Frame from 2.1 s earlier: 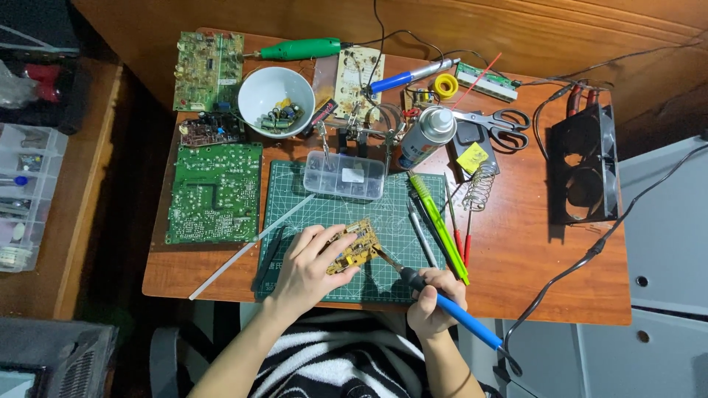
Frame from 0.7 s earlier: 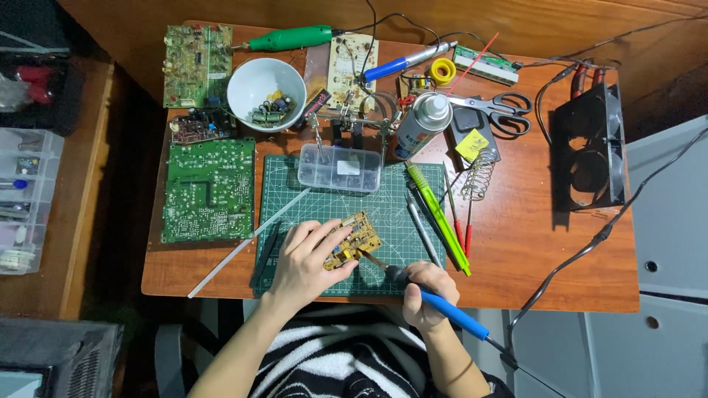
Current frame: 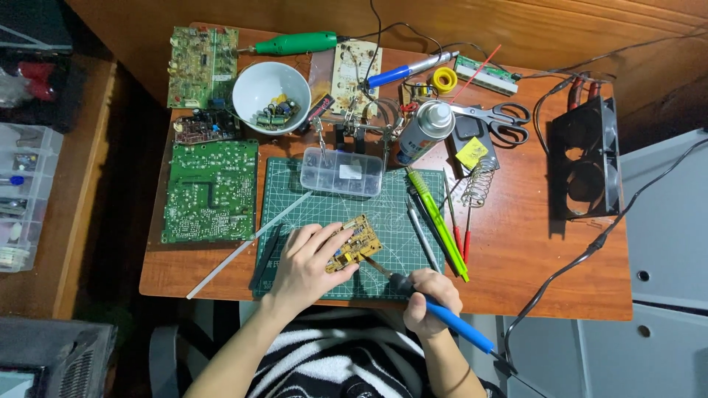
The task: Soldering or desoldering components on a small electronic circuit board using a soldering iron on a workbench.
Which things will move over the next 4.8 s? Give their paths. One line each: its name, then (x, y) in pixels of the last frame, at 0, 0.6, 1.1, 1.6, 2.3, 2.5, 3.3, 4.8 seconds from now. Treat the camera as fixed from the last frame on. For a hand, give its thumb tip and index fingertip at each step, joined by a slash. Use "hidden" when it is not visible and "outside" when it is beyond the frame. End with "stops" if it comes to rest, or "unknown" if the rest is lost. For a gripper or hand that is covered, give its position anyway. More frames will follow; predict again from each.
right hand: (418, 295)/(415, 291) (410, 293)/(410, 289) (409, 297)/(409, 292) (399, 296)/(399, 292) (403, 298)/(403, 291) (402, 298)/(401, 291) (398, 297)/(399, 292) (403, 303)/(404, 294)

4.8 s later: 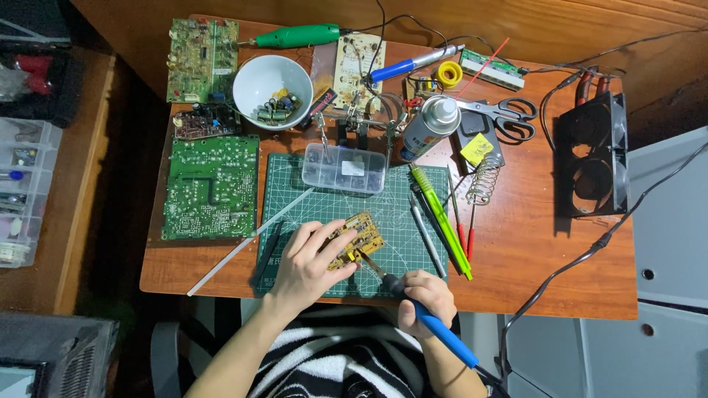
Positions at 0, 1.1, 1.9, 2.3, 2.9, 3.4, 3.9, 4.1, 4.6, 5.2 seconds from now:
blue-handled soldering iron: (418, 310) (421, 303) (431, 301) (431, 300) (433, 304) (428, 307) (424, 309) (425, 309) (430, 299) (430, 297)
right hand: (406, 303)/(406, 294) (409, 293)/(408, 289) (425, 293)/(422, 287) (424, 293)/(421, 285) (428, 296)/(427, 287) (422, 299)/(419, 291) (415, 302)/(415, 293) (416, 303)/(415, 294) (426, 292)/(424, 284) (424, 290)/(419, 282)

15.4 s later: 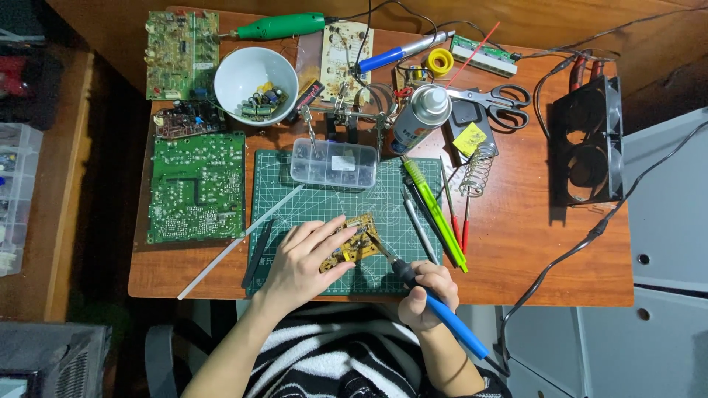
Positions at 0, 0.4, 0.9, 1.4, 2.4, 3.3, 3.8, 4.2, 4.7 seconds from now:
blue-handled soldering iron: (427, 297) (429, 298) (429, 294) (427, 294) (430, 296) (432, 292) (429, 294) (432, 297) (440, 280)
right hand: (420, 289)/(419, 281) (423, 292)/(422, 282) (420, 288)/(422, 280) (419, 288)/(419, 279) (422, 287)/(420, 279) (425, 283)/(426, 277) (423, 290)/(421, 280) (425, 295)/(425, 282) (433, 278)/(426, 262)

